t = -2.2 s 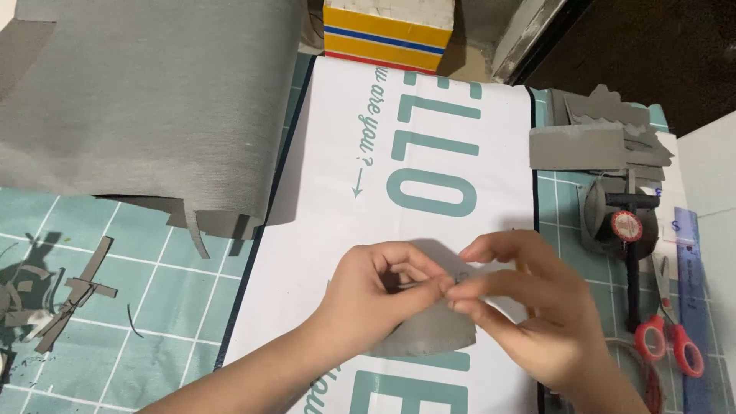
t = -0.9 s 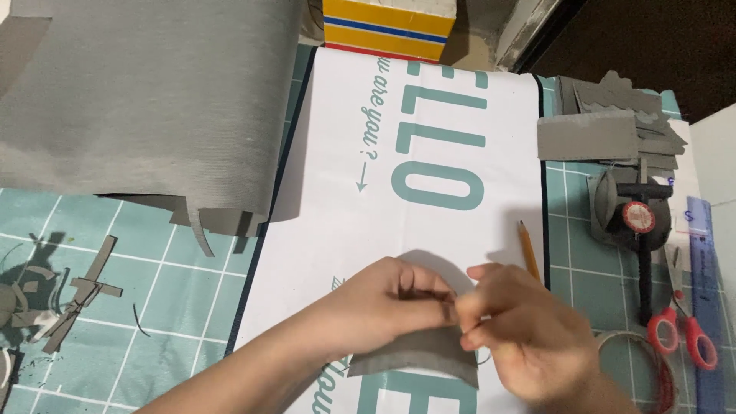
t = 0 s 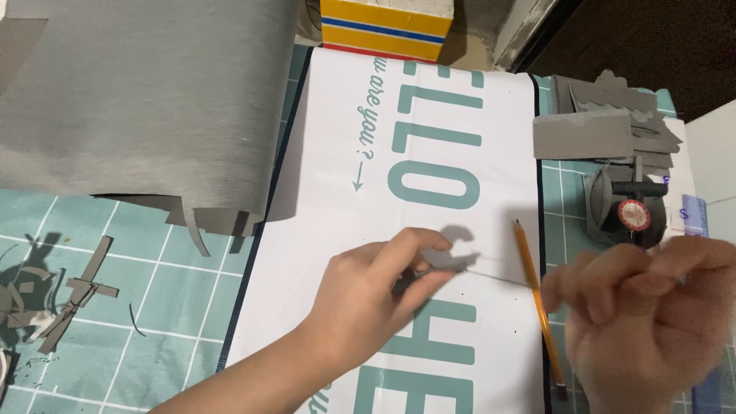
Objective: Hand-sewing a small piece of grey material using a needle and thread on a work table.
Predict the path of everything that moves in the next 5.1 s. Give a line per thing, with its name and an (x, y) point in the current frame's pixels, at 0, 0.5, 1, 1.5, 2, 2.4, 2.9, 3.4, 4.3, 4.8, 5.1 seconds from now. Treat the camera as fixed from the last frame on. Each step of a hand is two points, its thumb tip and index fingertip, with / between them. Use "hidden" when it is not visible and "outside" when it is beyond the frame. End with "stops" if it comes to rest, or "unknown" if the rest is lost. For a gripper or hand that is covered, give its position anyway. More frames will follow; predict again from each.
small grey fabric piece: (438, 262) (431, 291) (432, 298) (414, 308) (432, 301) (433, 306) (434, 307) (434, 309) (451, 285) (453, 290) (435, 266)
sewing needle with thread: (531, 287) (510, 290) (481, 268) (442, 261) (466, 257) (466, 261) (464, 261) (464, 261) (465, 269) (464, 272) (460, 264)
left hand: (450, 278)/(441, 249) (439, 255)/(443, 253) (438, 250)/(447, 251) (436, 248)/(435, 264) (443, 256)/(456, 245) (444, 261)/(437, 259) (446, 262)/(442, 261) (449, 263)/(444, 262) (439, 275)/(449, 271) (445, 280)/(453, 273) (434, 273)/(451, 264)
right hand: (654, 255)/(658, 271) (566, 244)/(559, 235) (507, 259)/(501, 253) (460, 291)/(449, 288) (483, 271)/(495, 263) (475, 276)/(487, 283) (473, 274)/(486, 279) (472, 275)/(486, 282) (473, 283)/(485, 290) (473, 284)/(488, 288) (464, 267)/(470, 270)

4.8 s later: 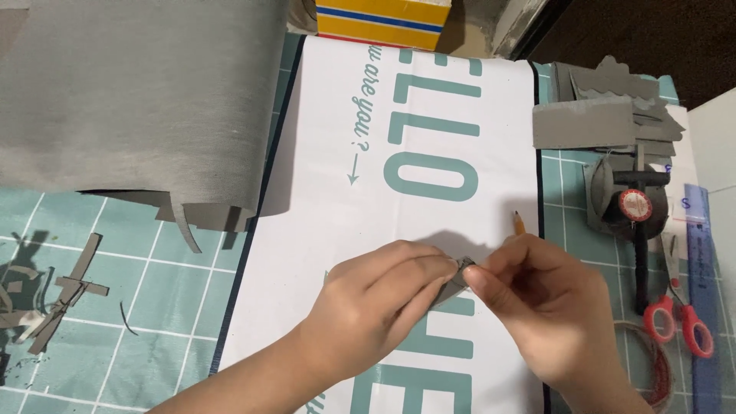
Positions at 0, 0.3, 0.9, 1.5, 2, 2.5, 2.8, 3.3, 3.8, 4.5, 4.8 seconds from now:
small grey fabric piece: (450, 284) (431, 260) (424, 265) (430, 288) (432, 285) (428, 291) (427, 290) (426, 242) (423, 240) (410, 234) (424, 233)
sewing needle with thread: (462, 265) (458, 257) (442, 247) (480, 266) (480, 250) (456, 251) (455, 251) (444, 247) (439, 244) stops
left hand: (441, 274)/(450, 267) (430, 267)/(448, 258) (423, 260)/(434, 249) (430, 242)/(429, 236) (431, 246)/(430, 239) (438, 253)/(433, 247) (439, 253)/(435, 247) (430, 255)/(431, 257) (418, 251)/(430, 260) (397, 256)/(425, 261) (418, 252)/(431, 241)
right hand: (471, 277)/(486, 281) (461, 260)/(468, 263) (440, 254)/(447, 252) (504, 248)/(484, 239) (497, 260)/(502, 246) (470, 267)/(474, 269) (470, 266)/(473, 266) (454, 261)/(452, 257) (457, 256)/(443, 250) (445, 258)/(438, 253) (442, 263)/(444, 265)

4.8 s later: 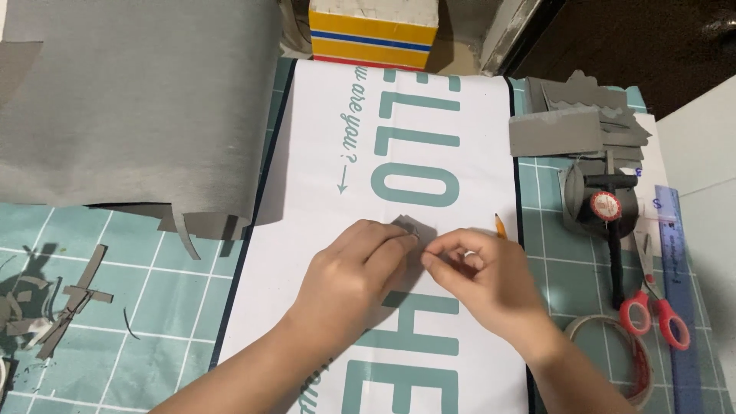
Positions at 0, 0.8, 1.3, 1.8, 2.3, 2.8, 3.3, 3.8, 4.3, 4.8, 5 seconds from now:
small grey fabric piece: (405, 232) (421, 283) (431, 318) (426, 315) (435, 305) (422, 301) (415, 304) (414, 296) (407, 278) (407, 296) (385, 308)
sewing needle with thread: (422, 250) (473, 253) (485, 240) (508, 249) (474, 267) (455, 254) (447, 255) (442, 253) (445, 249) (461, 270) (439, 277)
left hand: (400, 250)/(411, 239) (427, 278)/(434, 279) (443, 299)/(445, 271) (441, 295)/(442, 269) (432, 285)/(460, 274) (427, 270)/(417, 285) (426, 266)/(429, 253) (424, 269)/(419, 265) (407, 246)/(406, 246) (416, 260)/(430, 273) (412, 269)/(431, 281)
right hand: (426, 262)/(428, 264) (445, 249)/(451, 263) (516, 207)/(514, 226) (565, 194)/(565, 201) (487, 226)/(470, 220) (472, 261)/(469, 249) (461, 271)/(466, 265) (454, 268)/(461, 264) (461, 260)/(464, 264) (471, 277)/(471, 270) (453, 287)/(459, 283)

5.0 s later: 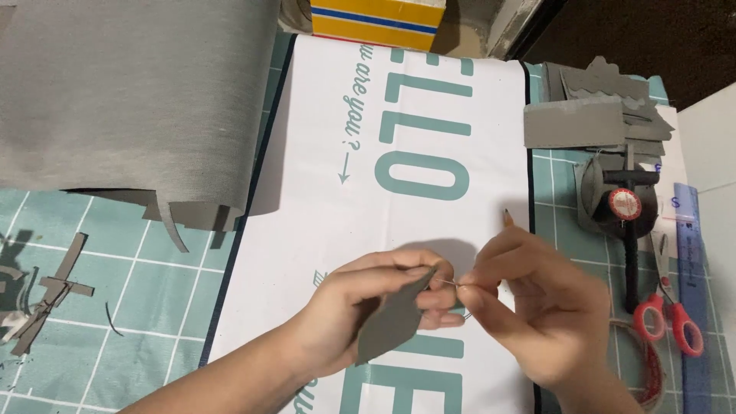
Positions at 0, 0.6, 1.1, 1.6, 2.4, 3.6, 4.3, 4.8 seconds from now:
small grey fabric piece: (391, 316) (388, 320) (398, 310) (422, 307) (417, 294) (410, 300) (421, 295) (423, 295)
sewing needle with thread: (451, 283) (441, 279) (447, 273) (446, 254) (534, 264) (406, 310) (445, 243) (447, 243)
left hand: (422, 274)/(442, 288) (417, 281)/(430, 296) (425, 260)/(430, 279) (426, 255)/(430, 270) (418, 249)/(426, 257) (432, 250)/(437, 247) (424, 246)/(434, 238) (423, 246)/(423, 243)
right hand: (466, 295)/(473, 291) (458, 290)/(466, 292) (461, 288)/(469, 273) (468, 278)/(461, 260) (558, 267)/(581, 273) (429, 309)/(415, 317) (470, 247)/(474, 246) (467, 249)/(471, 248)

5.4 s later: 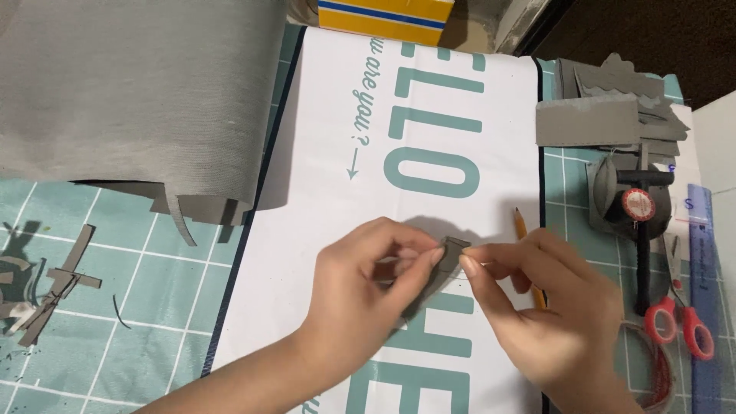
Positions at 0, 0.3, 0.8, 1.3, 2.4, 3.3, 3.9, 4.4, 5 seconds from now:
small grey fabric piece: (439, 273) (452, 253) (450, 257) (449, 274) (460, 318) (448, 291) (446, 245) (450, 275) (451, 285)
sewing needle with thread: (457, 244) (460, 254) (468, 254) (464, 259) hidden hidden hidden hidden hidden
left hand: (433, 256)/(434, 256) (435, 271)/(444, 264) (429, 262)/(442, 251) (450, 276)/(454, 266) (465, 299)/(471, 259) (442, 274)/(457, 239) (368, 189)/(437, 208) (414, 205)/(452, 235) (435, 265)/(440, 255)
right hand: (472, 255)/(474, 257) (472, 261)/(476, 265) (464, 267)/(480, 257) (478, 264)/(489, 262) (533, 218)/(549, 216) (542, 232)/(516, 229) (494, 233)/(505, 255) (498, 240)/(493, 265) (502, 254)/(530, 242)

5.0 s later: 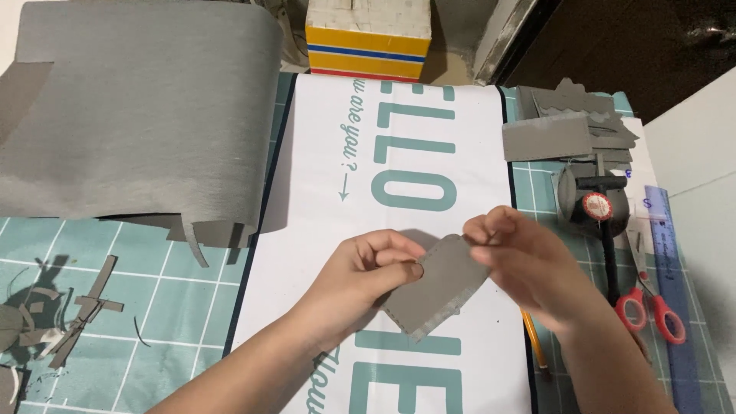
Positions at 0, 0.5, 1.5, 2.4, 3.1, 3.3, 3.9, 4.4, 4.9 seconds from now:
small grey fabric piece: (436, 285) (440, 304) (432, 298) (430, 294) (433, 267) (431, 283) (398, 318) (399, 318) (402, 305)
sewing needle with thread: hidden (471, 267) (461, 255) (450, 258) (451, 260) (468, 260) (434, 281) (431, 277) (434, 271)
left hand: (420, 268)/(423, 258) (433, 272)/(445, 250) (430, 273)/(426, 267) (430, 271)/(418, 273) (414, 258)/(410, 261) (424, 261)/(421, 254) (425, 278)/(423, 291) (428, 278)/(426, 287) (421, 252)/(431, 271)
right hand: (478, 255)/(500, 243) (487, 236)/(492, 250) (468, 269)/(481, 268) (457, 272)/(471, 275) (459, 275)/(474, 289) (481, 260)/(487, 258) (445, 289)/(463, 298) (442, 283)/(453, 285) (447, 279)/(461, 283)

